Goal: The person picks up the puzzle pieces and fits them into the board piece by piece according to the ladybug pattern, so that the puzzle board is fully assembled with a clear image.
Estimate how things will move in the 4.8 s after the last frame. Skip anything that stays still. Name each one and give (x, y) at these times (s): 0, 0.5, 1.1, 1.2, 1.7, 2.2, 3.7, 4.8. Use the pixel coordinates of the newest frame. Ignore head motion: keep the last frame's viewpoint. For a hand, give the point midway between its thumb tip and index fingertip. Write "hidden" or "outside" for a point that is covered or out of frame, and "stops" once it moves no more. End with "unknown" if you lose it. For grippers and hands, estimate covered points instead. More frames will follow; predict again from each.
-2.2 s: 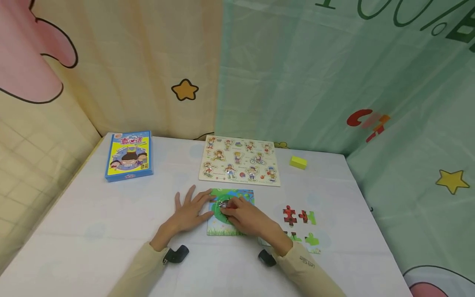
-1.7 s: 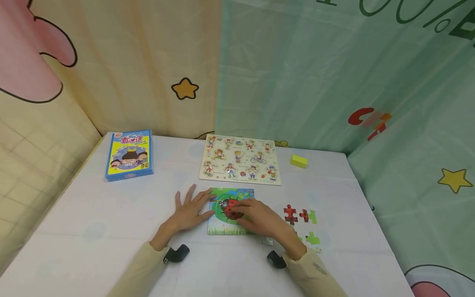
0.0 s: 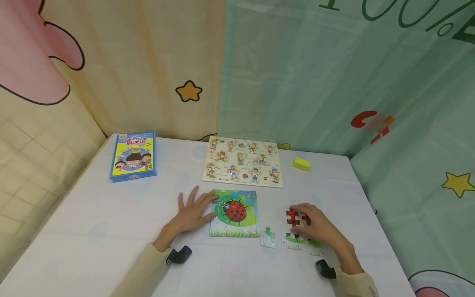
red ladybug-body puzzle piece: (293, 218) (294, 218) (293, 218) (293, 218) (293, 218) (285, 211) (237, 211) (234, 212)
right hand: (290, 220) (291, 221) (290, 220) (290, 220) (290, 220) (282, 214) (239, 216) (232, 218)

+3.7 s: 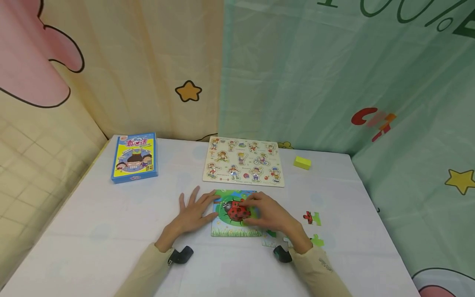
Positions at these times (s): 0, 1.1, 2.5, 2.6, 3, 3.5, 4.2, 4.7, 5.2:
right hand: (240, 216) (233, 217) (232, 216) (232, 216) (233, 216) (249, 215) (283, 215) (295, 214) (307, 220)

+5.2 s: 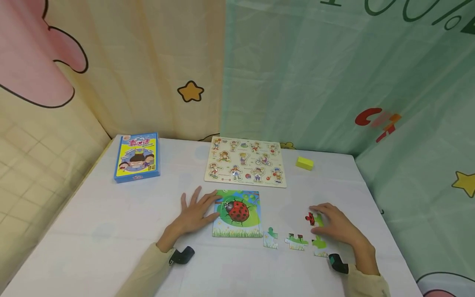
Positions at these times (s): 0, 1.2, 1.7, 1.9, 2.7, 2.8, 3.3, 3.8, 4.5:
red and green puzzle piece: (315, 219) (304, 218) (276, 213) (265, 212) (252, 209) stops
right hand: (309, 221) (299, 220) (271, 217) (260, 216) (245, 214) (245, 214) (244, 214) (245, 214) (248, 215)

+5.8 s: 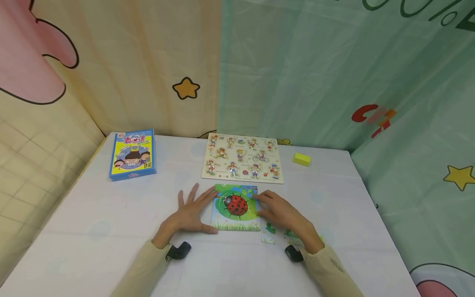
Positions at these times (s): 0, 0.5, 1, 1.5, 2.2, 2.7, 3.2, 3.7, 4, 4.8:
pale grass corner puzzle piece: (268, 234) (268, 234) (269, 233) (269, 234) (269, 234) (248, 224) (226, 221) (222, 219) stops
right hand: (253, 208) (266, 232) (268, 236) (267, 236) (268, 238) (248, 231) (226, 227) (221, 224) stops

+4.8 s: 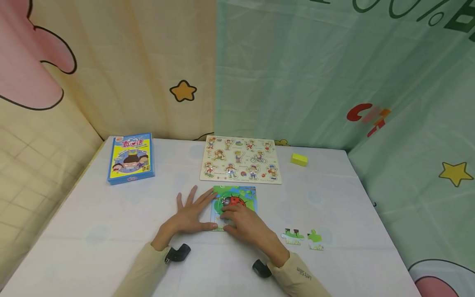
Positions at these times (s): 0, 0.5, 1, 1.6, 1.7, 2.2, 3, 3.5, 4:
right hand: (220, 225) (220, 224) (221, 224) (221, 224) (220, 224) (229, 224) (272, 232) (286, 234) (289, 237)

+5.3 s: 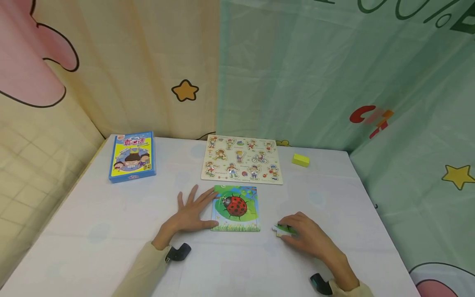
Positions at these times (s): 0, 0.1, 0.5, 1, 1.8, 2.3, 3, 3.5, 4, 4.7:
grass puzzle piece with ladybug legs: (283, 231) (280, 229) (267, 223) (254, 220) (236, 220) stops
right hand: (279, 233) (276, 232) (263, 227) (250, 224) (232, 225) stops

